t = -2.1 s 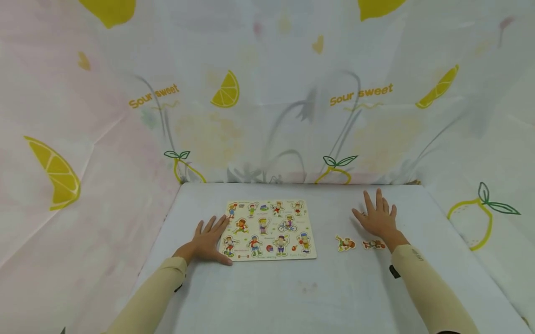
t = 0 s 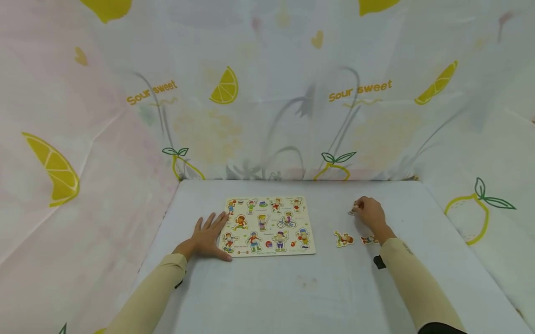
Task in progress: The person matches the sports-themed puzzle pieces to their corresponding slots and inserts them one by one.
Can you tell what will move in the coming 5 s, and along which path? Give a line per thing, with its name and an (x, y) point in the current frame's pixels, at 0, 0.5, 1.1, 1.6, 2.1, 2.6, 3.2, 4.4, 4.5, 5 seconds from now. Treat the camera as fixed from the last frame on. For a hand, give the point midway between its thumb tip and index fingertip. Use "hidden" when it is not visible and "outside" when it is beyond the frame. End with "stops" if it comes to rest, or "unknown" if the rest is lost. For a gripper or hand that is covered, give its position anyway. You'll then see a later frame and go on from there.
puzzle piece of child in green: (354, 210) (341, 205) (334, 205) (323, 205) (303, 205) (285, 205) (266, 207) (250, 208) stops
right hand: (352, 209) (337, 207) (330, 208) (319, 205) (298, 206) (279, 205) (260, 205) (244, 207) stops

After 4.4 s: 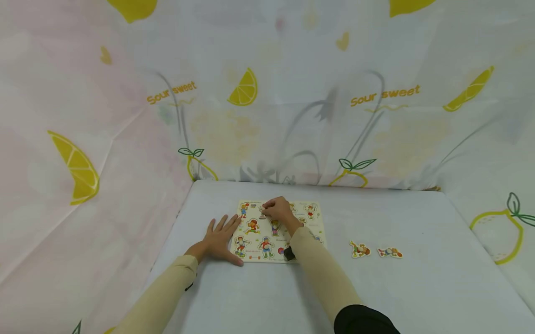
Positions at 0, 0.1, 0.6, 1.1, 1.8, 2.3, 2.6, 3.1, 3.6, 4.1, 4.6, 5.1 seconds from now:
right hand: (258, 210) (257, 211) (257, 211) (255, 210) (257, 194) (269, 201) (278, 202) (293, 204) (303, 209) (319, 216) (331, 226) (344, 235)

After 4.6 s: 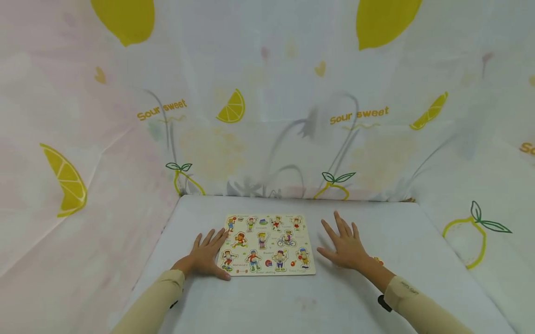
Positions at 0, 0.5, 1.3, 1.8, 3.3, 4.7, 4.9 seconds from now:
puzzle piece of running child in orange: (345, 259) (345, 259) (343, 258) (342, 257) (328, 240) (286, 236) (276, 235)
right hand: (316, 235) (329, 243) (341, 256) (339, 258) (327, 241) (282, 234) (273, 234)

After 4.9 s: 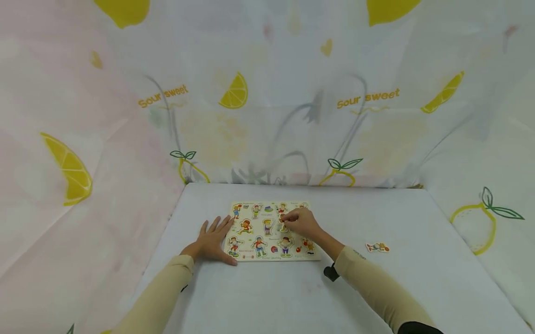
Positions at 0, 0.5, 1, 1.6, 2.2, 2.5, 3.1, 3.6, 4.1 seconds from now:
puzzle piece of running child in orange: (283, 223) (258, 223) (246, 228) stops
right hand: (279, 222) (254, 221) (240, 228) (239, 228) (239, 226) (238, 227) (239, 217) (242, 218) (254, 220)

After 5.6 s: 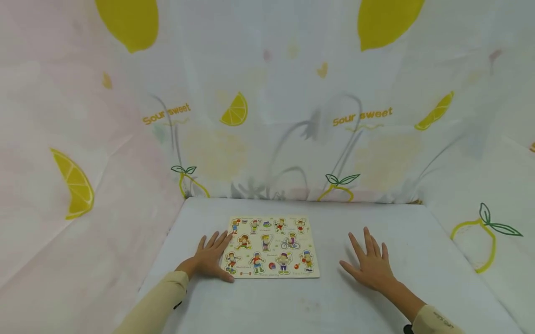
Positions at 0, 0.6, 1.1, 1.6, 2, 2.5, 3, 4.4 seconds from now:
puzzle piece of child in blue and red: (378, 263) (378, 263) (376, 265) (374, 264) (372, 264) (362, 257) (338, 230) (245, 223)
right hand: (341, 249) (368, 259) (378, 269) (374, 268) (373, 267) (361, 256) (335, 233) (241, 226)

